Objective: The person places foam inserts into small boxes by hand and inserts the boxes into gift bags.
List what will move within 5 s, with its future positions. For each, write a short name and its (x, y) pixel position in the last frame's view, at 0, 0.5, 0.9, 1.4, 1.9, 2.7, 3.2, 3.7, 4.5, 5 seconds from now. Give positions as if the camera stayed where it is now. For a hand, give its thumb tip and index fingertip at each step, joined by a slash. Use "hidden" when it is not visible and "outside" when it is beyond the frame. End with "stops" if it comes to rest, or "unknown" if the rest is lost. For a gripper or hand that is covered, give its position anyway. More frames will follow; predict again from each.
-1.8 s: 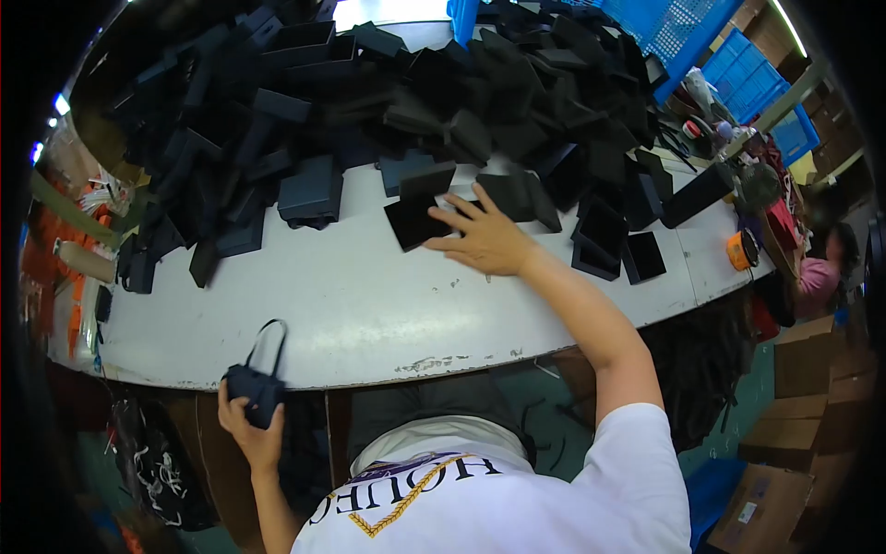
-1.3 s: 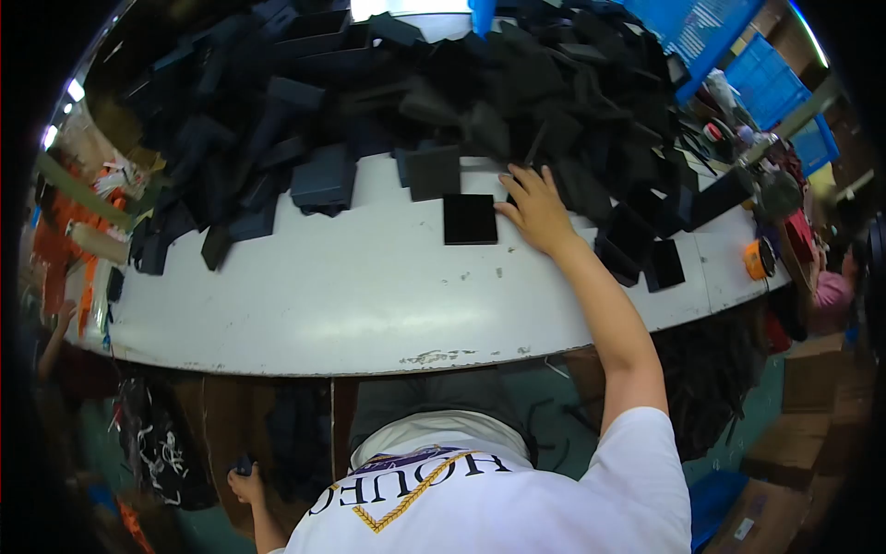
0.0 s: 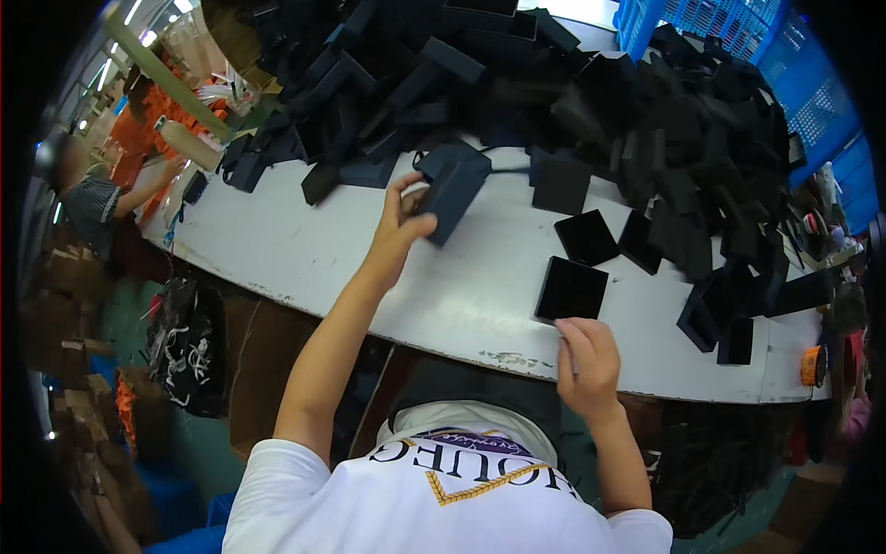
small black box with foam insert: (572, 292) (572, 292) (572, 292) (568, 294) (530, 288) (525, 278) (472, 255) (457, 282) hidden hidden
navy gift bag with ribbon handles: (454, 191) (422, 292) (415, 294) (419, 292) (424, 299) (418, 301) (416, 296) (414, 302) (307, 328) hidden
navy gift bag with ribbon handles: (435, 161) (435, 161) (435, 161) (435, 161) (435, 161) (435, 161) (435, 161) (435, 161) (437, 170) (458, 273)
left hand: (435, 221)/(419, 177) (421, 275)/(407, 232) (436, 255)/(421, 245) (413, 335)/(397, 321) (445, 273)/(431, 251) (412, 288)/(411, 281) (407, 340)/(384, 330) (404, 339)/(386, 315) (326, 348)/(282, 316) (429, 305)/(433, 249)
right hand: (565, 342)/(562, 325) (447, 371)/(428, 340) (442, 361)/(427, 334) (587, 271)/(588, 253) (559, 294)/(558, 273) (553, 281)/(552, 262) (494, 254)/(508, 227) (476, 271)/(483, 246) (438, 199)/(446, 140) (491, 279)/(453, 239)

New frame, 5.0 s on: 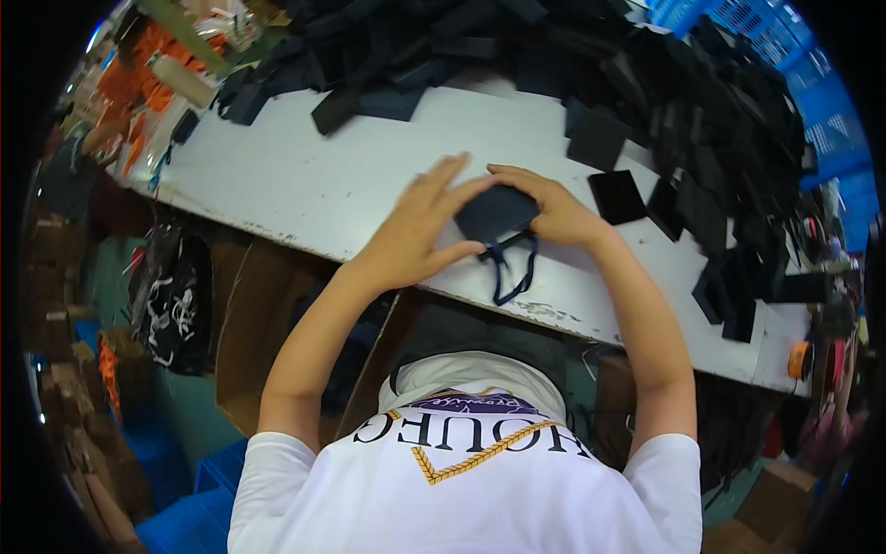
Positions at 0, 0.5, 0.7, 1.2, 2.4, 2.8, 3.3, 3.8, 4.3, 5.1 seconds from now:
navy gift bag with ribbon handles: (496, 215) (519, 225) (509, 237) (490, 236) (499, 221) (495, 229) (469, 217) (469, 241) (468, 237) (250, 322)
small black box with foam insert: (724, 281) (724, 281) (724, 281) (724, 281) (607, 266) (560, 185) (521, 200) (520, 228) hidden hidden
dark grey foam insert: (597, 140) (597, 140) (597, 140) (597, 140) (597, 140) (597, 140) (597, 140) (597, 140) (597, 140) (576, 145)
black velvet foam insert: (616, 197) (616, 197) (616, 197) (616, 197) (616, 197) (616, 197) (616, 197) (616, 197) (616, 197) (586, 154)
left hand: (468, 246)/(482, 183) (535, 286)/(510, 175) (537, 253)/(552, 168) (481, 227)/(491, 239) (492, 262)/(470, 241) (498, 267)/(470, 261) (478, 254)/(448, 246) (474, 280)/(463, 236) (485, 276)/(472, 231) (266, 324)/(233, 330)
right hand: (527, 225)/(492, 178) (540, 188)/(527, 180) (506, 218)/(525, 170) (582, 228)/(590, 203) (636, 250)/(641, 245) (595, 192)/(611, 166) (555, 204)/(562, 173) (540, 218)/(546, 196) (478, 232)/(507, 229) (588, 172)/(581, 140)

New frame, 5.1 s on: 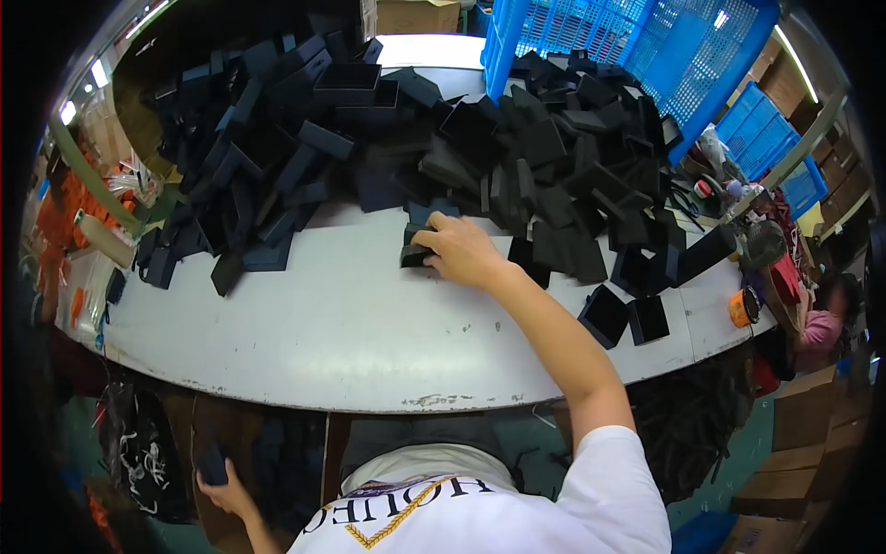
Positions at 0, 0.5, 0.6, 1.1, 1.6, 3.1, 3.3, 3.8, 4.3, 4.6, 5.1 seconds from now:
small black box with foam insert: hidden (340, 85) (340, 85) (348, 78) (417, 317) (455, 303) (456, 307) (464, 318) (443, 319) (376, 326) (343, 342)
navy gift bag with ribbon handles: (267, 252) (267, 252) (267, 252) (267, 252) (267, 252) (323, 344) (315, 351) (319, 348) (313, 351) (331, 376) (318, 382)
left hand: (224, 464)/(199, 472) (235, 363)/(207, 342) (255, 308)/(236, 282) (339, 106)/(337, 89) (396, 346)/(398, 323) (335, 357)/(333, 330) (342, 338)/(347, 323) (291, 361)/(299, 358) (305, 382)/(295, 363) (341, 413)/(315, 404) (331, 410)/(307, 412)
right hand: (431, 270)/(416, 244) (512, 126)/(507, 130) (461, 251)/(460, 241) (444, 330)/(445, 309) (435, 307)/(434, 289) (481, 290)/(479, 280) (482, 295)/(481, 285) (488, 305)/(481, 289) (464, 296)/(458, 283) (401, 315)/(399, 296) (369, 334)/(367, 309)

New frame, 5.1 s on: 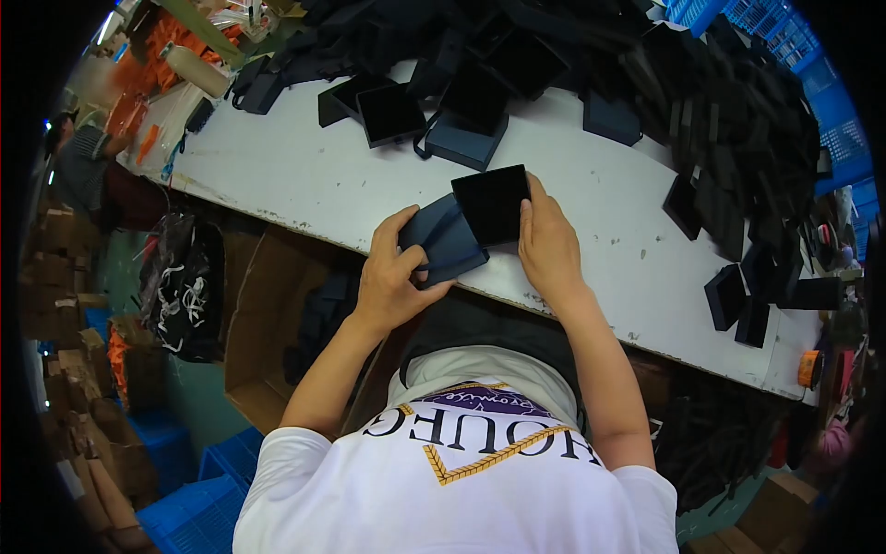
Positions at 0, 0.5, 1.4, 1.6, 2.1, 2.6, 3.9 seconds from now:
small black box with foam insert: (491, 205) (491, 231) hidden hidden hidden hidden hidden
navy gift bag with ribbon handles: (465, 140) (465, 140) (458, 137) (473, 184) (521, 249) (504, 256) (496, 242)
small black box with foam insert: (725, 296) (725, 296) (725, 296) (725, 296) (725, 296) (725, 296) (637, 265)
left hand: (441, 280)/(415, 274) (447, 292)/(433, 265) (310, 327)/(282, 308) (374, 262)/(361, 240) (497, 226)/(459, 252) (499, 222)/(476, 222) (500, 281)/(477, 267)
right hand: (525, 206)/(530, 178) (503, 233)/(514, 196) (464, 165)/(513, 94) (478, 224)/(522, 141) (496, 297)/(572, 233) (502, 296)/(537, 255) (666, 253)/(669, 246)

